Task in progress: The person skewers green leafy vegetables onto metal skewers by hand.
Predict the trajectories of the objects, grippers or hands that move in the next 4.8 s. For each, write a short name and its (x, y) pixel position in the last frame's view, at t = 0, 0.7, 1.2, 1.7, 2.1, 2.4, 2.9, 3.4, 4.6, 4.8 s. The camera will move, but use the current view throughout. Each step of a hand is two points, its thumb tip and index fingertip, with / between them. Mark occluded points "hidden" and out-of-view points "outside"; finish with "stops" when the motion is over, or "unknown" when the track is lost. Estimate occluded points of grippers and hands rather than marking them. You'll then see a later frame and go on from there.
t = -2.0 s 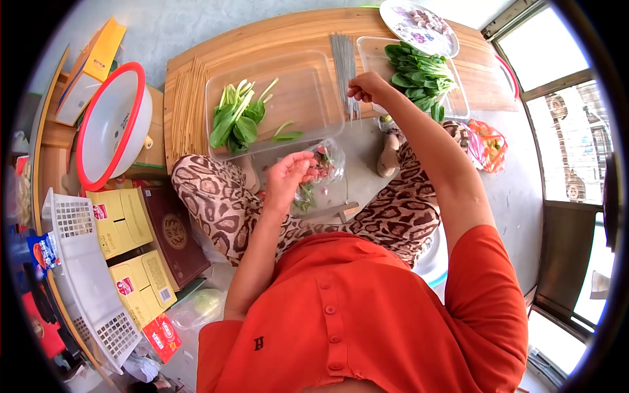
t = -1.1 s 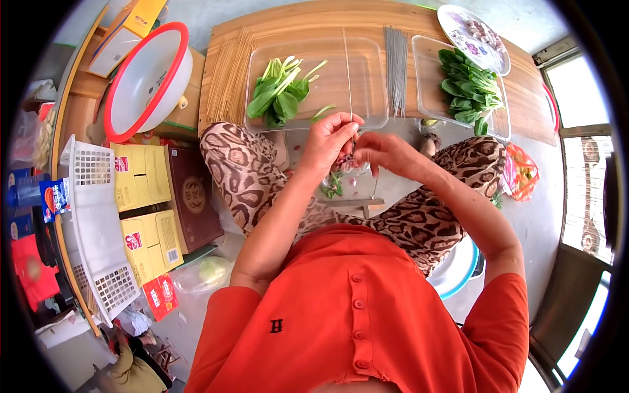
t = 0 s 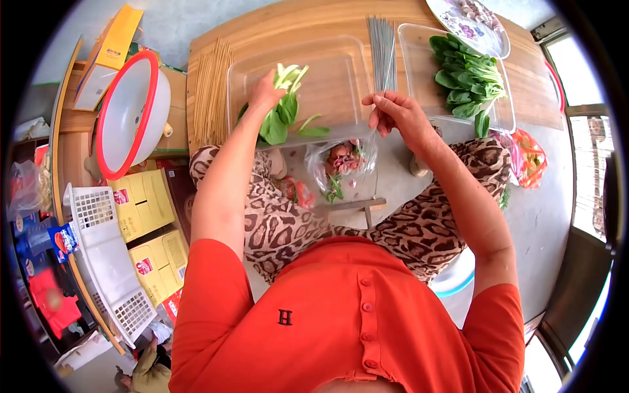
thin metal skewer: (380, 106) (378, 127) (386, 132) (357, 144) (330, 163) (345, 159) (342, 158) (343, 158) (394, 116) (411, 109)
slim pale green bok choy leaf: hidden hidden (292, 103) (274, 99) (254, 128) (268, 123) (270, 126) (273, 127) (349, 101) (389, 80)
left hand: (286, 91)/(276, 72) (287, 97)/(285, 93) (309, 96)/(306, 92) (275, 64)/(281, 57) (238, 86)/(248, 77) (256, 81)/(264, 73) (261, 84)/(269, 75) (263, 85)/(272, 79) (315, 87)/(318, 75) (310, 114)/(313, 107)
right hand: (378, 98)/(366, 106) (373, 104)/(363, 108) (377, 112)/(364, 108) (335, 106)/(316, 101) (307, 142)/(287, 131) (324, 139)/(305, 128) (325, 138)/(306, 128) (326, 137)/(307, 130) (373, 84)/(357, 88) (398, 75)/(381, 77)

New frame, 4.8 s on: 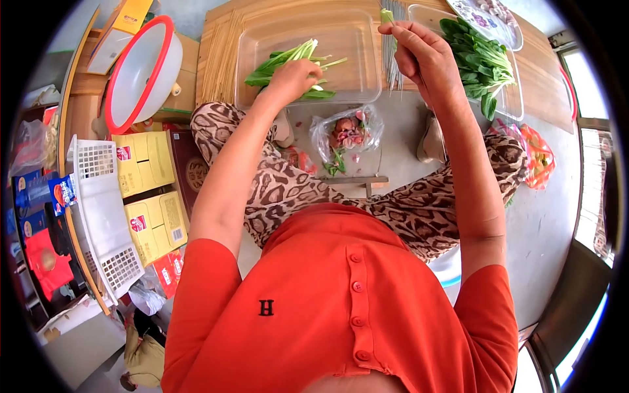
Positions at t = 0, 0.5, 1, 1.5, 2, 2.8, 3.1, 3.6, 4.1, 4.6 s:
thin metal skewer: (410, 64) (406, 68) (378, 95) (378, 95) (379, 95) (422, 63) (417, 65) (410, 67) (381, 89) (383, 88)
slim pale green bok choy leaf: (388, 34) (380, 48) (339, 69) (340, 68) (342, 69) (404, 35) (399, 39) (392, 44) (353, 69) (355, 68)
broad green bok choy leaf: hidden (293, 72) (307, 69) (310, 72) (304, 69) (393, 39) (390, 43) (387, 48) (340, 76) (343, 75)
green bok choy leaf: hidden hidden hidden hidden hidden hidden (297, 80) (303, 61) (317, 51) (320, 50)
left hand: (315, 77)/(318, 71) (304, 55)/(305, 51) (279, 21)/(299, 17) (281, 21)/(302, 17) (281, 23)/(302, 19) (322, 47)/(324, 44) (317, 80)/(316, 80) (298, 41)/(296, 39) (305, 21)/(302, 19) (313, 22)/(308, 21)
right hand: (396, 29)/(380, 32) (393, 39)/(378, 42) (354, 66)/(342, 72) (355, 68)/(342, 73) (356, 68)/(344, 75) (413, 31)/(394, 33) unknown

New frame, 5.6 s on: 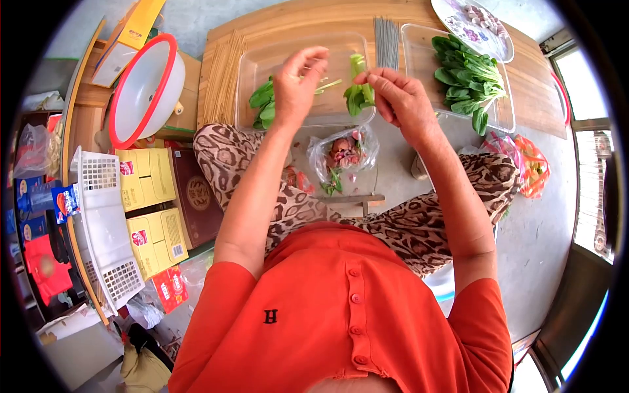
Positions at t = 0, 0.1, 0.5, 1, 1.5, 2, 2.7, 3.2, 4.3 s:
thin metal skewer: (387, 103) (395, 96) (398, 91) (389, 100) (373, 117) (374, 117) (374, 117) (374, 117) (399, 93)
green bok choy leaf: (355, 86) (360, 83) (368, 79) (362, 85) hidden hidden hidden hidden hidden
pale-stemmed bok choy leaf: hidden hidden (289, 89) (298, 89) (306, 81) (308, 80) (309, 81) (310, 79) (371, 72)
left hand: (321, 62)/(322, 53) (300, 56)/(301, 48) (303, 86)/(303, 83) (301, 75)/(301, 73) (305, 56)/(305, 55) (307, 58)/(307, 55) (309, 57)/(308, 54) (310, 59)/(307, 57) (332, 84)/(331, 81)
right hand: (372, 77)/(358, 83) (382, 71)/(366, 77) (388, 66)/(373, 72) (375, 77)/(361, 83) (356, 92)/(342, 100) (356, 92)/(343, 101) (357, 92)/(343, 102) (355, 93)/(343, 101) (391, 66)/(378, 73)

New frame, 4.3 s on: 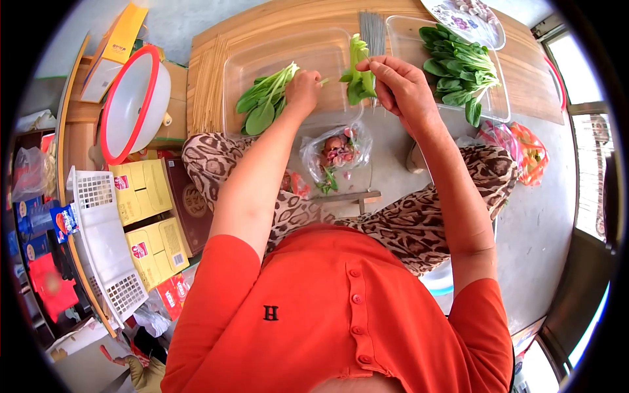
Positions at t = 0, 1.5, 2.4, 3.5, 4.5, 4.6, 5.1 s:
thin metal skewer: (384, 90) (379, 100) (365, 113) (370, 104) (371, 98) (368, 100) (363, 106)
thin-stemmed bok choy leaf: (310, 88) (307, 106) (315, 77) (338, 81) hidden hidden hidden
left hand: (318, 84)/(317, 80) (319, 103)/(319, 100) (304, 52)/(299, 50) (317, 59)/(318, 53) (294, 70)/(292, 67) (296, 65)/(293, 61) (294, 60)/(292, 58)
right hand: (374, 64)/(361, 71) (366, 73)/(353, 82) (349, 89)/(337, 99) (358, 78)/(344, 86) stops

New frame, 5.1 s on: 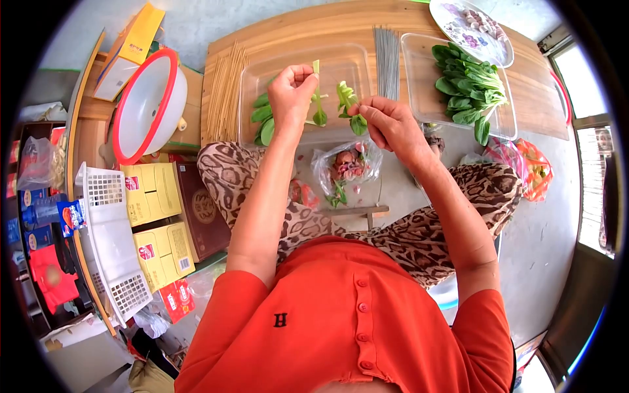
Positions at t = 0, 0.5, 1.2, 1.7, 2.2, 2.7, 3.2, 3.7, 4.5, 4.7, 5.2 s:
thin metal skewer: (381, 125) (376, 131) (375, 131) (376, 129) (383, 121) (381, 118) (375, 123) (382, 100) (292, 216) (286, 211) (303, 192)
small bok choy leaf: (318, 96) (323, 96) (319, 93) (339, 96) hidden hidden hidden hidden hidden hidden hidden
long green bok choy leaf: hidden hidden hidden hidden hidden (289, 98) (279, 98) (239, 72) (222, 139) (224, 137) (242, 122)
curved green bok choy leaf: hidden hidden hidden hidden hidden hidden (275, 100) (231, 68) (201, 140) (206, 144) (221, 136)
left hand: (315, 76)/(312, 73) (318, 77)/(316, 75) (316, 75)/(313, 73) (330, 84)/(328, 79) (291, 78)/(291, 71) (303, 88)/(300, 82) (291, 84)/(287, 79) (234, 48)/(231, 44) (212, 122)/(209, 113) (217, 127)/(212, 117) (235, 117)/(230, 108)

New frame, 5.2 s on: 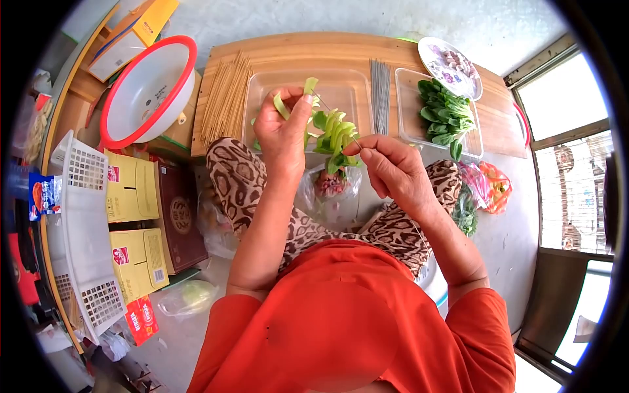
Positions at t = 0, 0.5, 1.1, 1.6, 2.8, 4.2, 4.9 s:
thin metal skewer: (372, 167) (373, 164) (373, 165) (375, 159) (374, 169) (395, 167) (391, 164)
long green bok choy leaf: (313, 106) (315, 106) (317, 109) (331, 129) hidden hidden hidden
curved green bok choy leaf: (286, 114) (289, 116) (291, 118) (303, 119) (309, 124) (332, 147) (333, 150)
left hand: (310, 99)/(303, 91) (311, 101)/(304, 92) (311, 101)/(305, 95) (325, 110)/(321, 103) (314, 107)/(334, 103) (342, 123)/(358, 124) (347, 134)/(358, 128)
right hand: (366, 151)/(351, 157) (365, 150)/(351, 156) (365, 151)/(351, 156) (364, 139)/(348, 146) (362, 151)/(348, 158) (385, 151)/(371, 165) (378, 143)/(366, 160)

